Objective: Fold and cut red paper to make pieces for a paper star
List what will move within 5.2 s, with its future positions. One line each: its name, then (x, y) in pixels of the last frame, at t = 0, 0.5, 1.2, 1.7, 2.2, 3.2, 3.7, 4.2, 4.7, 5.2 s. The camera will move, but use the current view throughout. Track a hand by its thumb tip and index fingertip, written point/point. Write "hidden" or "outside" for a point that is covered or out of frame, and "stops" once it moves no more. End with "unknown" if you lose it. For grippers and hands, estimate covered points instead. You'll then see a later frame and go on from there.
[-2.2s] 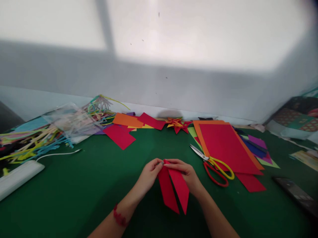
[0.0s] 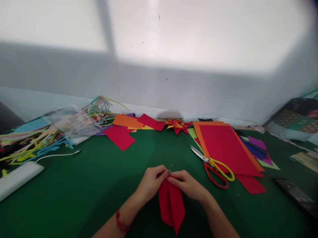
folded red paper: (171, 203) (171, 189) (168, 177) (163, 169) (163, 169) (171, 187) (171, 186) (173, 185) (168, 160) (173, 154)
left hand: (168, 170)/(168, 179) (164, 165)/(163, 170) (161, 163)/(158, 163) (156, 158)/(153, 159) (156, 158)/(153, 159) (166, 169)/(163, 164) (163, 163)/(164, 166) (166, 167)/(166, 167) (163, 167)/(169, 166) (166, 169)/(167, 155)
right hand: (170, 178)/(169, 188) (169, 176)/(168, 178) (170, 172)/(171, 174) (171, 174)/(173, 174) (172, 173)/(173, 174) (172, 168)/(170, 170) (173, 168)/(173, 170) (174, 167)/(173, 168) (178, 169)/(172, 163) (179, 161)/(183, 145)

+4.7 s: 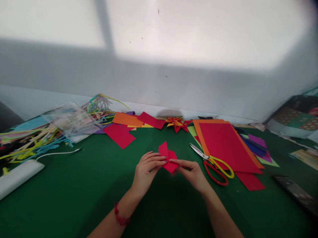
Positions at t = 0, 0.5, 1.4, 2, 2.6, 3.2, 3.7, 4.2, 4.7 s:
folded red paper: (168, 157) (172, 152) (162, 154) (160, 156) (159, 160) (159, 157) (166, 152) (168, 157) (169, 162)
left hand: (163, 165)/(168, 163) (165, 166)/(167, 153) (164, 164)/(163, 159) (164, 162)/(164, 161) (149, 152)/(150, 149) (152, 154)/(153, 153) (168, 167)/(168, 161) (162, 166)/(171, 164) (169, 175)/(178, 171)
right hand: (177, 166)/(171, 161) (178, 159)/(183, 143) (167, 168)/(165, 163) (167, 169)/(166, 167) (169, 166)/(169, 167) (171, 165)/(169, 167) (176, 159)/(174, 159) (180, 157)/(178, 159) (179, 157)/(179, 162)

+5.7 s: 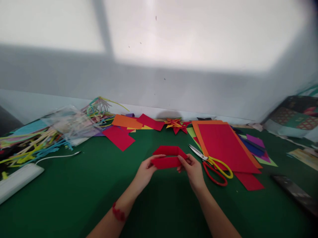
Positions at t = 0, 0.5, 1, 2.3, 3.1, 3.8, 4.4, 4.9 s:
folded red paper: (168, 158) (166, 164) (163, 171) (161, 159) stops
left hand: (162, 165)/(165, 157) (167, 169)/(166, 163) (167, 173)/(168, 170) (162, 161)/(158, 164) (161, 161)/(161, 162) (159, 159)/(159, 161) (165, 166)/(164, 164) (161, 161)/(164, 165)
right hand: (180, 157)/(181, 160) (175, 161)/(175, 163) (173, 163)/(171, 167) (164, 171)/(164, 166) stops

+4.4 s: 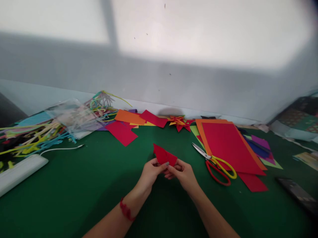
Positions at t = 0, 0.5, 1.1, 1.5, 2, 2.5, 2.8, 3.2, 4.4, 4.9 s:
left hand: (169, 163)/(167, 161) (165, 158)/(167, 162) (163, 158)/(158, 168) (167, 162)/(167, 160) (167, 162)/(165, 164) (169, 160)/(170, 163) (168, 159)/(166, 176) (165, 157)/(169, 168) (167, 159)/(170, 163) (169, 167)/(171, 163)
right hand: (170, 166)/(168, 165) (170, 166)/(167, 165) (167, 167)/(164, 169) (167, 167)/(165, 170) (166, 169)/(163, 171) (168, 166)/(165, 167) (168, 167)/(164, 169) (168, 168)/(165, 169) (170, 167)/(166, 165) (170, 167)/(167, 164)

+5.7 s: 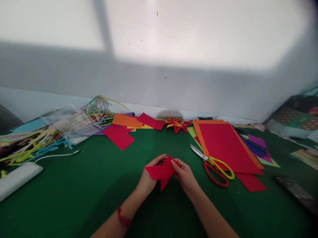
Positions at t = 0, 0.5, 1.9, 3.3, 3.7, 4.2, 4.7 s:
folded red paper: (163, 172) (165, 166) (170, 178) (164, 171) (164, 172) (164, 173) (167, 165)
left hand: (165, 165)/(167, 155) (167, 166)/(166, 158) (168, 180)/(173, 177) (163, 163)/(163, 164) (163, 163)/(163, 166) (164, 163)/(162, 165) (162, 161)/(161, 163)
right hand: (174, 161)/(168, 161) (178, 159)/(172, 157) (176, 168)/(174, 169) (169, 165)/(166, 170) (167, 168)/(165, 171) (167, 169)/(165, 171) (171, 163)/(169, 166)

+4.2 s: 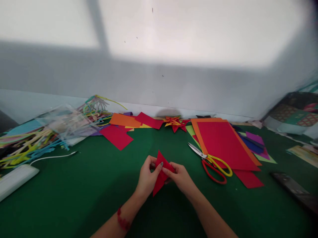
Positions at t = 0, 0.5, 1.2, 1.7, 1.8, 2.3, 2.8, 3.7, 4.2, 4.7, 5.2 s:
folded red paper: (162, 172) (165, 164) (167, 161) (167, 161) (167, 162) (167, 162) (167, 164) (166, 168) (166, 169) (165, 171) (165, 172)
left hand: (162, 162)/(160, 165) (160, 160)/(160, 162) (167, 166)/(170, 167) (171, 171)/(170, 168) (171, 171)/(171, 168) (170, 169)/(171, 172) (169, 168)/(172, 170) (168, 168)/(169, 172) (166, 166)/(170, 172) (164, 164)/(169, 173) (161, 164)/(163, 176)
right hand: (165, 169)/(163, 170) (169, 162)/(167, 165) (171, 161)/(169, 165) (168, 162)/(168, 165) (168, 163)/(169, 166) (169, 162)/(168, 165) (170, 161)/(169, 166) (169, 164)/(166, 164) (169, 163)/(166, 166) (169, 166)/(168, 170) (167, 166)/(167, 169)

